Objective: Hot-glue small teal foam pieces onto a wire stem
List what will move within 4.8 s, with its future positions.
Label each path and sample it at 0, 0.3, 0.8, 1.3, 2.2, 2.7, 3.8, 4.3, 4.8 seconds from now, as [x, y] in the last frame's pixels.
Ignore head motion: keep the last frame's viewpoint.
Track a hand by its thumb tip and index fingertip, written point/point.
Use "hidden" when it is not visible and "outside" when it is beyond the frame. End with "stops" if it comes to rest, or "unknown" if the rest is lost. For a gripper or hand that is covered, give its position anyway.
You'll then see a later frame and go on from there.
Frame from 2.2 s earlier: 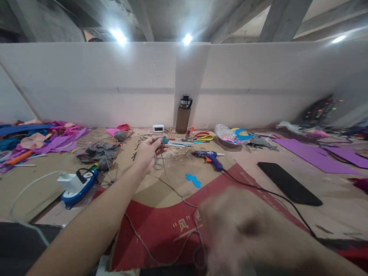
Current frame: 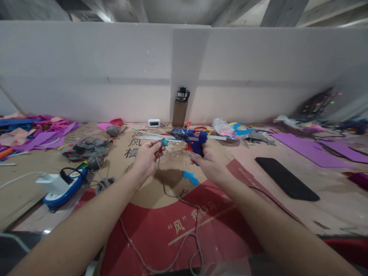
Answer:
blue hot glue gun: [193, 139] [188, 143] [188, 144] [189, 143] [188, 145] [190, 143] [206, 151] [207, 154] [207, 154]
right hand: [189, 151]/[188, 148] [185, 155]/[181, 144] [185, 156]/[182, 148] [186, 155]/[182, 148] [185, 156]/[181, 147] [186, 154]/[182, 143] [207, 145]/[210, 145] unknown

